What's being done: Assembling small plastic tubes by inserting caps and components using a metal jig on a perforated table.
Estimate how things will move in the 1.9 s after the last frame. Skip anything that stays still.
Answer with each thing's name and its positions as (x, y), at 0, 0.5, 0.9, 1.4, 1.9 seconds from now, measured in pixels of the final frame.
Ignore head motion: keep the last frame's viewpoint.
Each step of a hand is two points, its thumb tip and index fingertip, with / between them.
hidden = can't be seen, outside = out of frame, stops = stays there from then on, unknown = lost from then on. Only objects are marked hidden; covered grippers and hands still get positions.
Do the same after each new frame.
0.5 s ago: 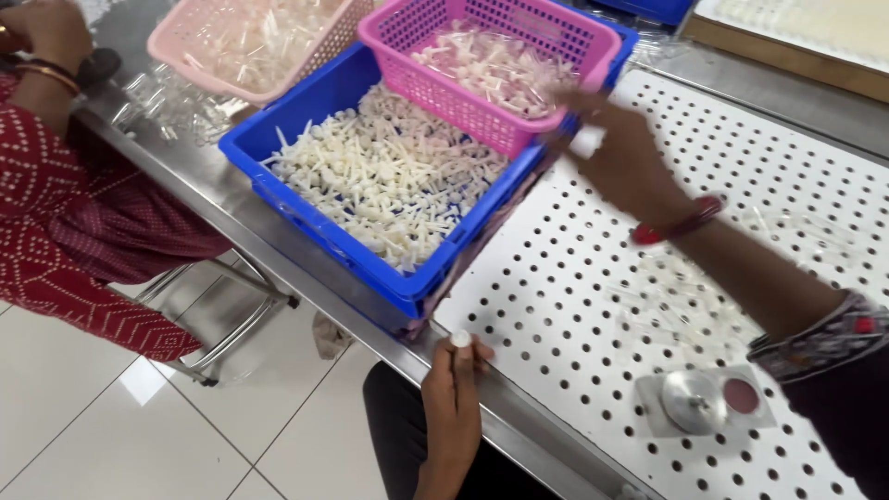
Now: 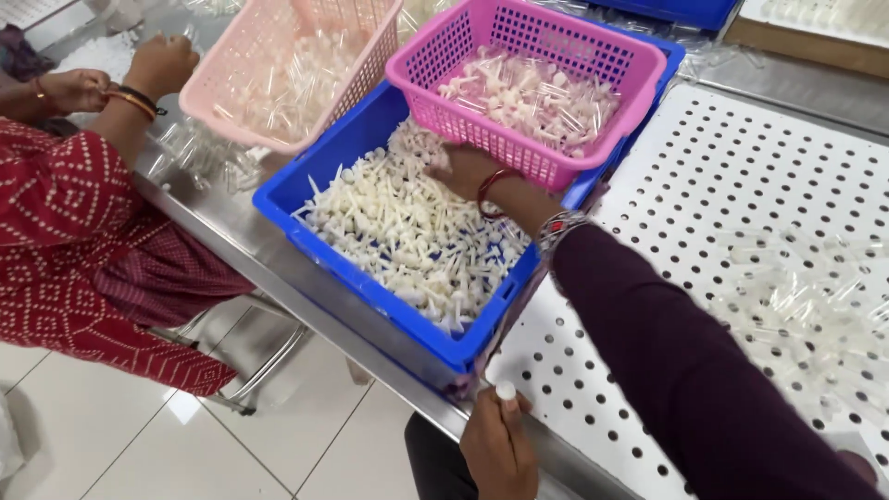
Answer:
small tube with white cap: (506, 393) (516, 386) (522, 380) (466, 291) hidden
bunch of white plastic applicators: hidden hidden (432, 251) (445, 244) (461, 231)
left hand: (510, 394)/(517, 398) (515, 387)/(529, 402) (519, 382)/(527, 391) (469, 305)/(463, 290) (434, 213)/(432, 215)
right hand: (424, 175)/(439, 157) (360, 211)/(363, 192) (427, 263)/(415, 235) (445, 194)/(456, 156) (467, 249)/(492, 201)

